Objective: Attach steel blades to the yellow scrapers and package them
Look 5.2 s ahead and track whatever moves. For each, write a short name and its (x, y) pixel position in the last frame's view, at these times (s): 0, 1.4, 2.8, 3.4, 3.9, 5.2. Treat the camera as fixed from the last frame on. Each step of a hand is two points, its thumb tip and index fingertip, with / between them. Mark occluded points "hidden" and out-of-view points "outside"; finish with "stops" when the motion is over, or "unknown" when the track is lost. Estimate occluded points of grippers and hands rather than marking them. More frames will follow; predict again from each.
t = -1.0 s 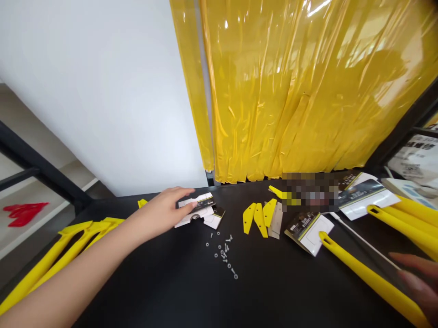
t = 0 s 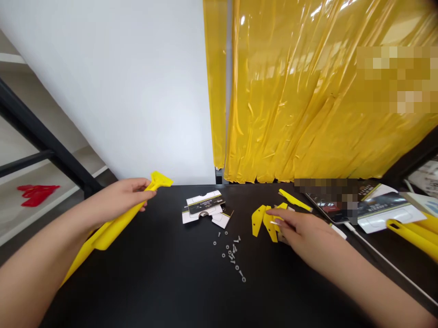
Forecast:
yellow scraper handle: (130, 213) (194, 283) (205, 305) (205, 305) (207, 312) (199, 308)
steel scraper blade: hidden (284, 227) (250, 260) (255, 262) (256, 269) (230, 254)
small red-handled screwdriver: (278, 223) (288, 220) hidden (318, 285) hidden hidden
left hand: (161, 195)/(157, 200) (222, 244)/(218, 267) (235, 265)/(239, 279) (233, 264)/(237, 279) (237, 270)/(242, 285) (231, 254)/(225, 274)
right hand: (282, 221)/(268, 213) (286, 226)/(293, 226) (248, 259)/(259, 269) (258, 254)/(249, 259) (251, 254)/(244, 229) (241, 273)/(264, 287)

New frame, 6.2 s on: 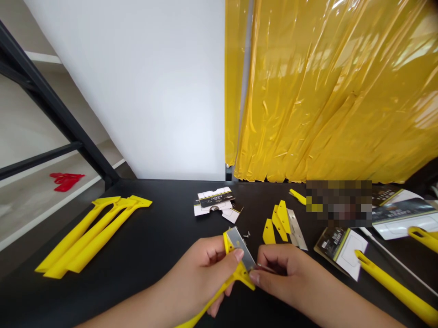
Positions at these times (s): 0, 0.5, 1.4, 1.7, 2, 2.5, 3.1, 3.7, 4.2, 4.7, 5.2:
yellow scraper handle: (219, 293) (218, 295) (215, 298) (218, 300) (218, 298) (218, 296) (218, 300) (222, 308) (195, 279) (162, 280) (206, 290)
steel scraper blade: (242, 250) (247, 260) (247, 264) (249, 265) (248, 264) (248, 265) (249, 269) (260, 266) (231, 222) (252, 256) (243, 237)
yellow clamp plate: (284, 216) (284, 216) (277, 216) (277, 217) (274, 221) (277, 229) (263, 266) (252, 269) (226, 230) (243, 258) (239, 243)
small red-handled screwdriver: (269, 269) (277, 247) (285, 223) (283, 219) (286, 222) (285, 236) hidden hidden (270, 249) (274, 250) (279, 250)
left hand: (248, 249)/(238, 275) (245, 244)/(243, 280) (249, 259)/(241, 278) (251, 262)/(242, 281) (251, 261)/(243, 281) (251, 261)/(243, 281) (252, 261)/(248, 283) (256, 270)/(249, 278) (229, 229)/(233, 229) (226, 272)/(254, 246) (242, 245)/(245, 254)
right hand: (248, 275)/(270, 284) (260, 245)/(268, 263) (280, 222)/(285, 225) (282, 225)/(285, 222) (280, 223)/(282, 225) (282, 237)/(280, 227) (255, 254)/(265, 266) (250, 250)/(263, 269) (280, 247)/(256, 240) (248, 274)/(266, 293) (251, 250)/(264, 271)

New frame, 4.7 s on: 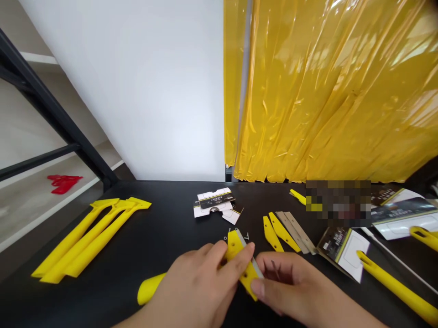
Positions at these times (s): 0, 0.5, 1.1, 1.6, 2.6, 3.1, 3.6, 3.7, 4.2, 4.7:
yellow scraper handle: (161, 285) (206, 295) (200, 284) (197, 276) (200, 255) (200, 257) (206, 262) (210, 264) (210, 262) (207, 271)
steel scraper blade: (253, 259) (244, 240) (231, 224) (222, 213) (223, 215) (221, 214) (226, 221) (230, 224) (229, 222) (227, 225)
yellow clamp plate: (244, 264) (238, 251) (227, 234) (219, 223) (220, 223) (218, 223) (223, 232) (227, 235) (226, 232) (224, 236)
small red-handled screwdriver: (275, 252) (281, 253) (288, 238) (295, 222) (261, 276) (265, 266) (275, 242) (278, 237) (277, 230) (278, 234)
left hand: (226, 275)/(254, 249) (242, 248)/(246, 257) unknown
right hand: (249, 278)/(268, 297) (251, 253)/(265, 274) unknown

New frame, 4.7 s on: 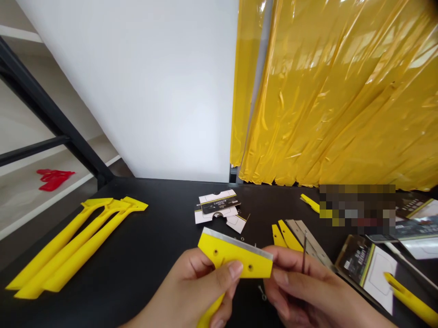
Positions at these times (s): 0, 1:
yellow scraper handle: (214, 306) (198, 281)
steel scraper blade: (238, 242) (218, 221)
yellow clamp plate: (235, 257) (217, 232)
small red-handled screwdriver: (304, 259) (292, 237)
left hand: (242, 260)/(229, 295) (223, 231)/(217, 262)
right hand: (270, 269)/(256, 273) (289, 228)/(291, 240)

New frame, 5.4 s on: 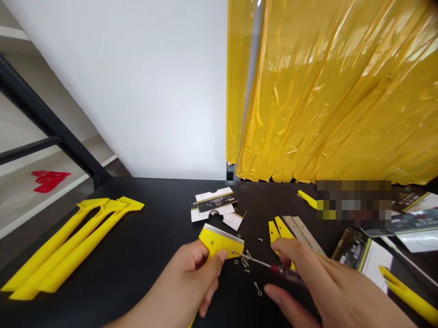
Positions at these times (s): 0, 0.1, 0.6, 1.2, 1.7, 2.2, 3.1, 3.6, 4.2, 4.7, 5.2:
yellow scraper handle: (207, 273) (208, 274) (207, 272) (207, 269) (206, 269) (208, 269) (192, 283) (197, 294) outside (243, 322) (233, 318)
steel scraper blade: (224, 233) (226, 233) (224, 232) (223, 229) (223, 229) (224, 230) (217, 217) (239, 236) (286, 302) (279, 289) (270, 278)
yellow clamp plate: (221, 243) (223, 243) (220, 242) (219, 239) (219, 240) (220, 240) (215, 227) (235, 248) (274, 312) (268, 300) (263, 290)
small red-handled screwdriver: (275, 269) (276, 273) (276, 267) (273, 266) (274, 267) (275, 270) (311, 232) (306, 233) (301, 249) (295, 272) (293, 260)
small steel screw: (233, 252) (235, 253) (233, 251) (231, 246) (231, 246) (233, 247) (228, 231) (247, 258) outside outside (276, 313)
left hand: (232, 246)/(216, 274) (232, 246)/(217, 274) (232, 245)/(218, 271) (229, 244)/(218, 269) (228, 243)/(218, 267) (228, 244)/(217, 271) (213, 227)/(220, 248) (232, 246)/(236, 252) (264, 314)/(268, 306) (259, 300)/(258, 294) (253, 283)/(249, 259)
right hand: (283, 277)/(282, 274) (281, 277)/(285, 281) (281, 275)/(288, 282) (282, 272)/(280, 272) (280, 272)/(280, 278) (275, 274)/(280, 285) (274, 251)/(251, 243) (265, 249)/(259, 255) (257, 274)/(263, 292) (261, 280)/(275, 297) (273, 281)/(246, 277)

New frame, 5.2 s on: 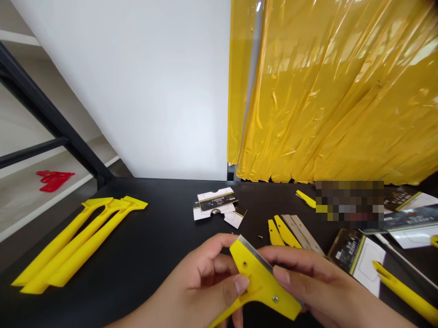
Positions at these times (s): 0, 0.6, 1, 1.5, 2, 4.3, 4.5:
yellow scraper handle: (236, 303) (209, 285) (199, 268) (201, 272) (200, 272) (222, 288) (221, 286)
steel scraper blade: (270, 268) (249, 235) (231, 213) (235, 218) (235, 218) (248, 243) (247, 241)
yellow clamp plate: (263, 279) (245, 247) (228, 224) (232, 229) (232, 228) (245, 253) (244, 251)
small red-handled screwdriver: (291, 252) (289, 239) (297, 231) (286, 226) (287, 227) hidden hidden
small steel screw: (275, 299) (256, 259) (238, 230) (243, 236) (242, 237) (254, 263) (253, 262)
left hand: (254, 272)/(250, 253) (235, 243)/(237, 248) (217, 218)/(224, 227) (222, 223)/(227, 228) (220, 221)/(227, 225) (243, 245)/(241, 263) (242, 244)/(240, 264)
right hand: (272, 268)/(247, 269) (282, 240)/(268, 247) (299, 222)/(293, 225) (287, 218)/(285, 226) (288, 220)/(285, 226) unknown

